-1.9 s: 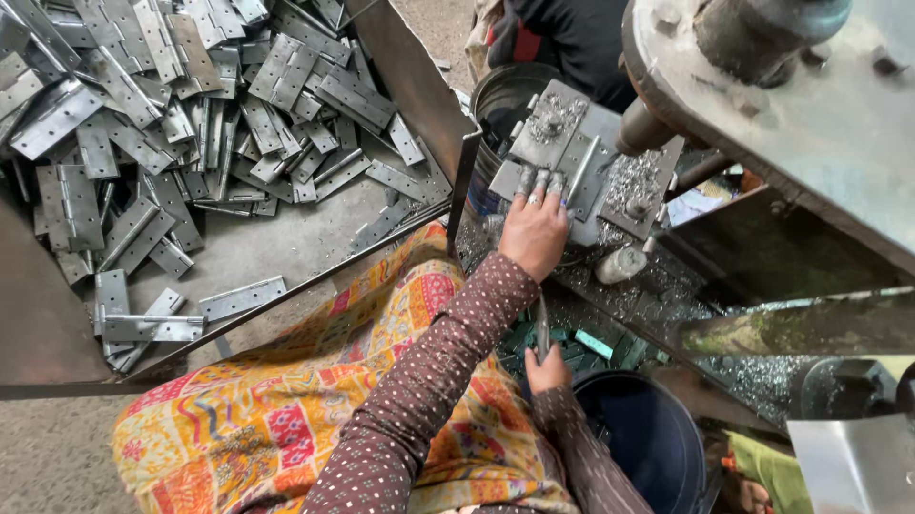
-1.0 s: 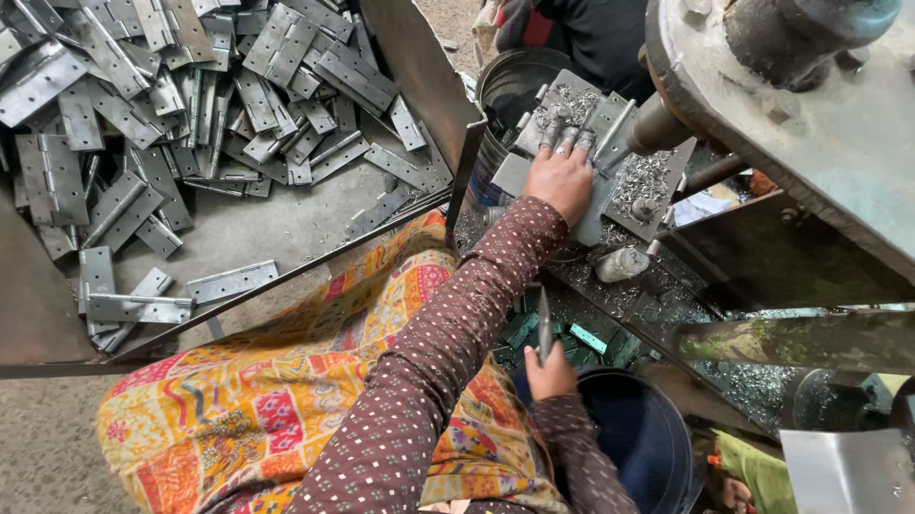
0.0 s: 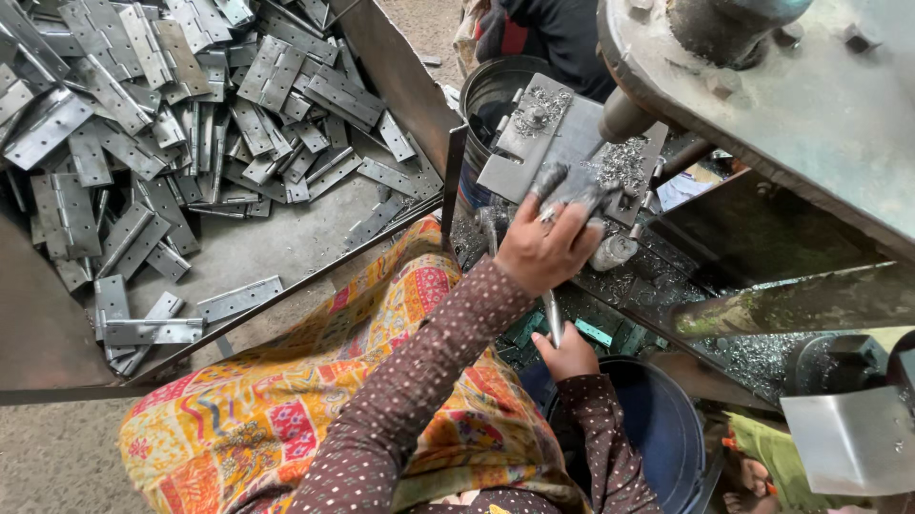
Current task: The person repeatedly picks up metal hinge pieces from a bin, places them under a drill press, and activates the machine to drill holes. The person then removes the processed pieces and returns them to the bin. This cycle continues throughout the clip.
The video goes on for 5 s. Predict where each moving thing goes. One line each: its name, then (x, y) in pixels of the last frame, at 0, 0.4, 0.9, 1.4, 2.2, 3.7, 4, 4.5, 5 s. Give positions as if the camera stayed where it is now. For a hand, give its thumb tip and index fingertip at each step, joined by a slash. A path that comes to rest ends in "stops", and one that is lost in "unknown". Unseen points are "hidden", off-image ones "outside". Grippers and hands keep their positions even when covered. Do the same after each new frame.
metal drill press lever: (552, 311) (546, 301) (526, 307) (539, 302) (528, 313) (574, 316) (557, 301) (553, 292) (544, 292)
steel butt hinge: (575, 197) (546, 188) (551, 170) (559, 159) (570, 145) (579, 130) stops
steel butt hinge: (270, 73) (270, 73) (270, 73) (270, 73) (270, 73) (266, 92) (279, 120) (305, 173) (324, 180)
left hand: (588, 232)/(585, 223) (552, 229)/(530, 203) (544, 216)/(537, 197) (542, 199)/(539, 194) (551, 191)/(548, 182) (294, 110)/(284, 79) (284, 110)/(276, 97) (329, 203)/(326, 200) (335, 204)/(332, 198)
right hand: (533, 335)/(551, 342) (530, 336)/(556, 345) (519, 336)/(538, 330) (529, 338)/(547, 340) (520, 339)/(536, 331) (558, 358)/(575, 361) (545, 340)/(560, 348) (540, 332)/(558, 342) (533, 330)/(552, 342)

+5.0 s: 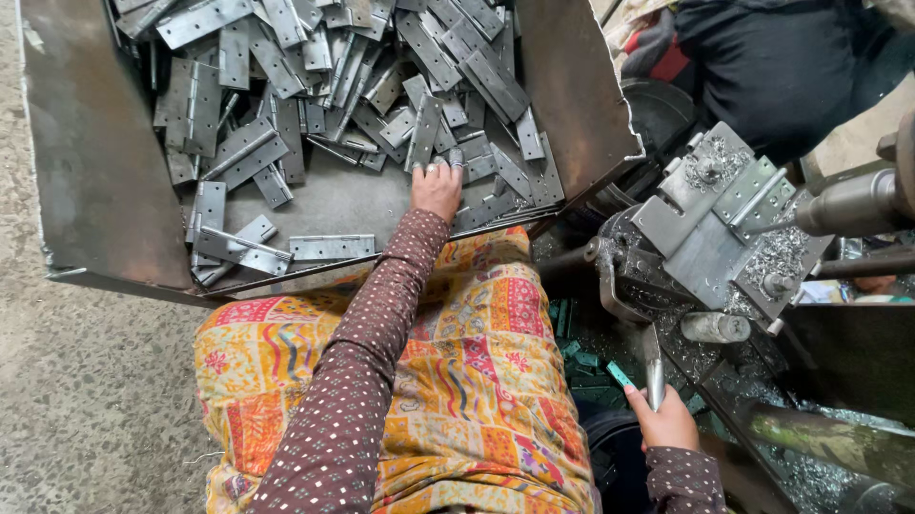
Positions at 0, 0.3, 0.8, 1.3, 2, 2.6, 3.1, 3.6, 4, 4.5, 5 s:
metal drill press lever: (650, 350) (652, 345) (652, 350) (643, 350) (649, 374) (641, 361) (609, 359) (602, 354) (630, 356) (618, 367) (613, 365)
steel butt hinge: (469, 157) (475, 146) (482, 140) (673, 186) (829, 308) (814, 282) (839, 288) (816, 254) (844, 251) (844, 251) (848, 225)
left hand: (455, 179)/(454, 171) (468, 176)/(466, 164) (465, 156)/(468, 148) (580, 179)/(572, 156) (731, 321)/(703, 292) (714, 274)/(708, 260) (711, 296)/(708, 280) (709, 265)/(703, 255) (722, 264)/(719, 253) (712, 269)/(710, 258) (732, 248)/(721, 238)
right hand: (627, 386)/(639, 403) (628, 381)/(641, 396) (629, 385)/(642, 399) (620, 387)/(637, 393) (623, 393)/(635, 407) (619, 392)/(634, 403) (593, 383)/(610, 382) (587, 378)/(605, 383) (602, 393)/(622, 407) (598, 393)/(630, 390) (595, 388)/(613, 384)

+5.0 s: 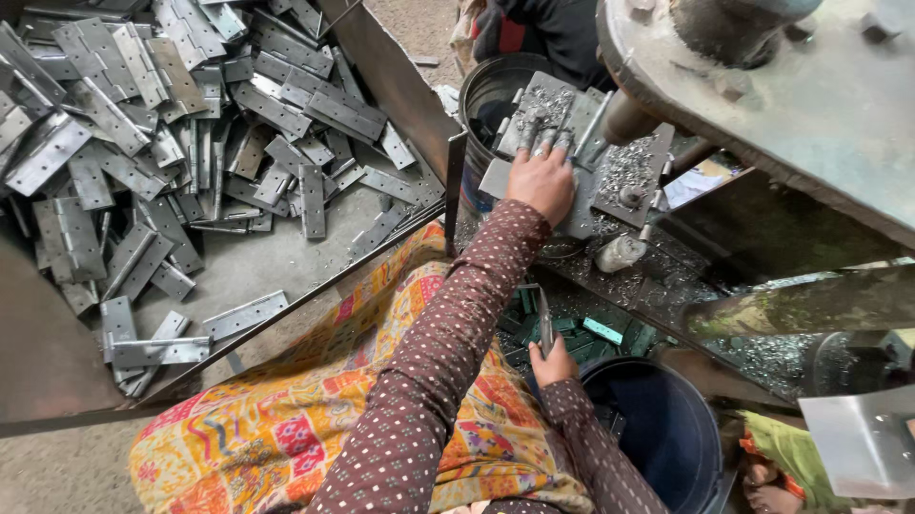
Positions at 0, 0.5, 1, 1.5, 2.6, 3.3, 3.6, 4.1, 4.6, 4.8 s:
metal drill press lever: (543, 317) (557, 310) (553, 308) (547, 315) (553, 315) (552, 308) (542, 318) (544, 316) (560, 305) (554, 303)
steel butt hinge: (589, 128) (563, 239) (557, 183) (573, 182) (576, 171) (582, 152) (590, 147) (587, 129) stops
steel butt hinge: (312, 201) (312, 201) (312, 201) (312, 201) (312, 201) (312, 201) (312, 201) (312, 201) (312, 201) (289, 200)
left hand: (569, 178)/(561, 172) (546, 268)/(550, 251) (570, 208)/(562, 197) (555, 223)/(549, 210) (555, 218)/(552, 206) (557, 207)/(553, 197) (558, 209)/(556, 200) (562, 184)/(555, 182) (407, 190)/(400, 175) (319, 210)/(292, 198)
right hand: (534, 344)/(551, 334) (542, 341)/(564, 346) (541, 342)/(558, 347) (534, 341)/(549, 344) (540, 345)/(561, 344) (537, 347)/(557, 350) (528, 341)/(547, 336) (532, 341)/(548, 341) (548, 345)/(568, 348) (542, 342)/(562, 347)

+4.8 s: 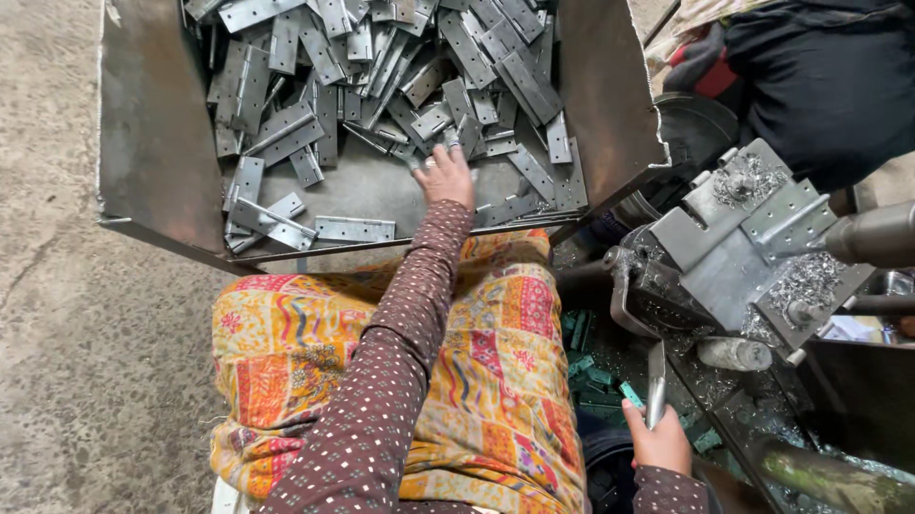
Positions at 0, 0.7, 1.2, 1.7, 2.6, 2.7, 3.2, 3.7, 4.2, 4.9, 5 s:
metal drill press lever: (656, 368) (641, 367) (646, 382) (645, 375) (619, 374) (628, 366) (621, 372) (641, 365) (628, 380) (649, 369) (653, 371)
steel butt hinge: (449, 146) (490, 165) (761, 302) (749, 276) (773, 254) (784, 246) (776, 249) (791, 236) (799, 249) (806, 240) (781, 266)
left hand: (469, 167)/(451, 144) (476, 171)/(456, 139) (711, 333)/(721, 297) (703, 303)/(709, 282) (733, 274)/(734, 258) (727, 276)/(722, 268) (728, 272)/(722, 264) (737, 270)/(731, 261) (736, 279)/(731, 272) (741, 280)/(731, 277) (721, 309)/(725, 290)
right hand: (626, 400)/(641, 414) (615, 396)/(630, 409) (619, 399)/(632, 413) (619, 398)/(632, 411) (602, 390)/(619, 397) (597, 386)/(611, 398) (601, 390)/(617, 396) (608, 401)/(626, 415) (604, 399)/(618, 406) (618, 395)/(632, 409) (626, 396)/(642, 413)

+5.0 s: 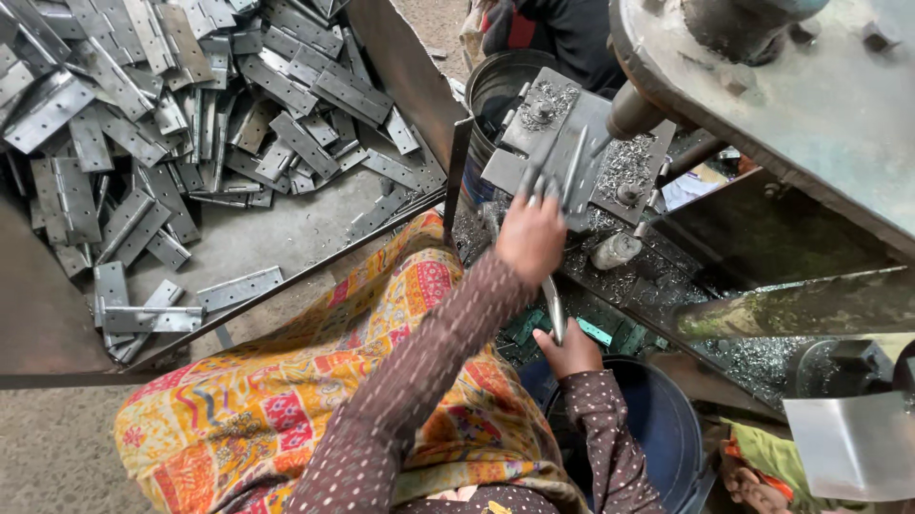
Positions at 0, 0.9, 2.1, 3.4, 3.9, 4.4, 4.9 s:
steel butt hinge: (570, 171) (551, 175) (570, 173) (584, 138) (593, 131) stops
left hand: (554, 226)/(553, 209) (587, 177)/(580, 176) (562, 209)/(551, 197) (555, 192)/(552, 188) (519, 209)/(512, 188) (334, 162)/(301, 143) (321, 171)/(286, 162)
right hand: (539, 335)/(560, 342) (533, 340)/(554, 346) (536, 344)/(565, 336) (531, 351)/(552, 353) (530, 347)/(544, 354) (533, 333)/(555, 340) (534, 322)/(554, 324)

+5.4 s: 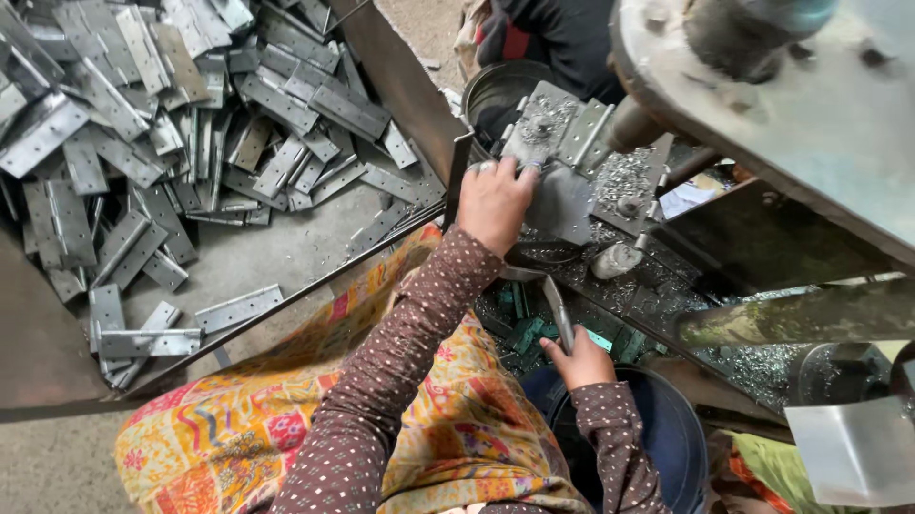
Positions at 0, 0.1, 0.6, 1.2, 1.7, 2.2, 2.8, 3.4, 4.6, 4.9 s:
metal drill press lever: (556, 306) (555, 309) (554, 308) (543, 320) (537, 313) (534, 317) (534, 320) (555, 314) stops
steel butt hinge: (518, 174) (542, 194) (567, 202) (571, 192) (575, 163) (582, 151) (589, 133) (570, 205) (560, 205) (572, 187)
left hand: (523, 187)/(532, 169) (535, 202)/(530, 177) (559, 236)/(546, 223) (554, 228)/(545, 216) (550, 210)/(548, 199) (560, 195)/(557, 185) (560, 182)/(554, 178) (548, 261)/(543, 240) (540, 240)/(534, 218) (552, 223)/(549, 217)
right hand: (542, 343)/(566, 346) (542, 343)/(566, 343) (541, 343)/(566, 347) (531, 345)/(553, 338) (523, 342)/(542, 336) (527, 342)/(547, 339) (525, 345)/(542, 345) (539, 342)/(560, 346) stops

